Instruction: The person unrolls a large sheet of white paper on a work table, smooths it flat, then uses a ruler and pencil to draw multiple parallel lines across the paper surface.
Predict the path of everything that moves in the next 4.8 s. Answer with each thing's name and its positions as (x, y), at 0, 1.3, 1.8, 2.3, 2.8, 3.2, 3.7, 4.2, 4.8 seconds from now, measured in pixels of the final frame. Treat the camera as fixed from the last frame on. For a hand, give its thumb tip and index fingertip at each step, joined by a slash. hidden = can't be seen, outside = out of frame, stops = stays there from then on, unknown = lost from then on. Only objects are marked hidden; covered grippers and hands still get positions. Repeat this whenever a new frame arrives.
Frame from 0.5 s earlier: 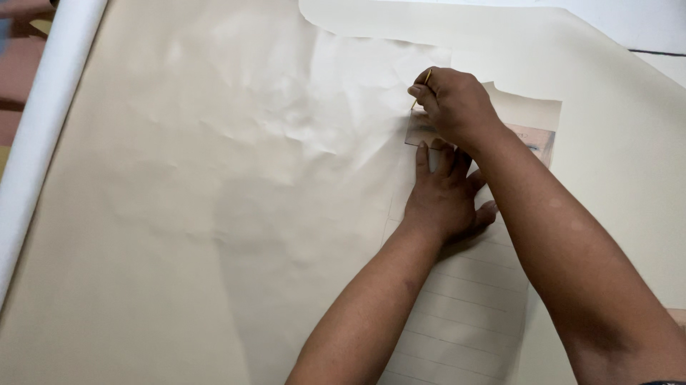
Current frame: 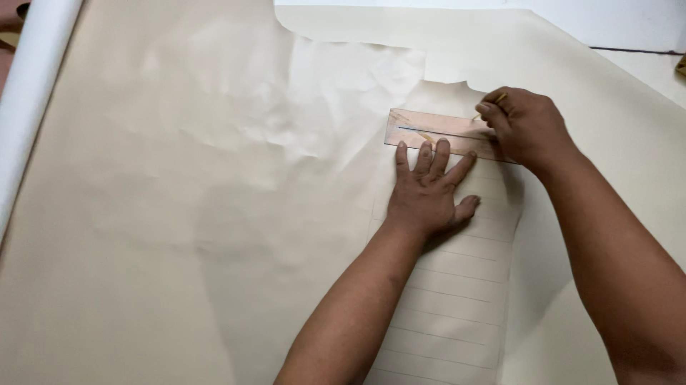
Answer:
pinkish slotted ruler template: (456, 136) (456, 136) (456, 136) (456, 136) (454, 124) (462, 97) stops
thin yellow pencil: (490, 108) (540, 136) (493, 131) (462, 97) (535, 109) (539, 84) stops
left hand: (478, 200)/(471, 153) (477, 201)/(471, 154) (478, 201)/(472, 155) (480, 202)/(470, 155) (479, 201)/(474, 150) (485, 197)/(465, 148) (474, 168)/(453, 114) (472, 168)/(445, 112) (476, 169)/(453, 110)
right hand: (480, 107)/(483, 107) (537, 132)/(533, 137) (483, 125)/(489, 129) (461, 100)/(456, 104) (511, 127)/(529, 119) (517, 96)/(524, 88) (513, 97)/(518, 88) (513, 96)/(520, 86) (516, 84)/(524, 77)

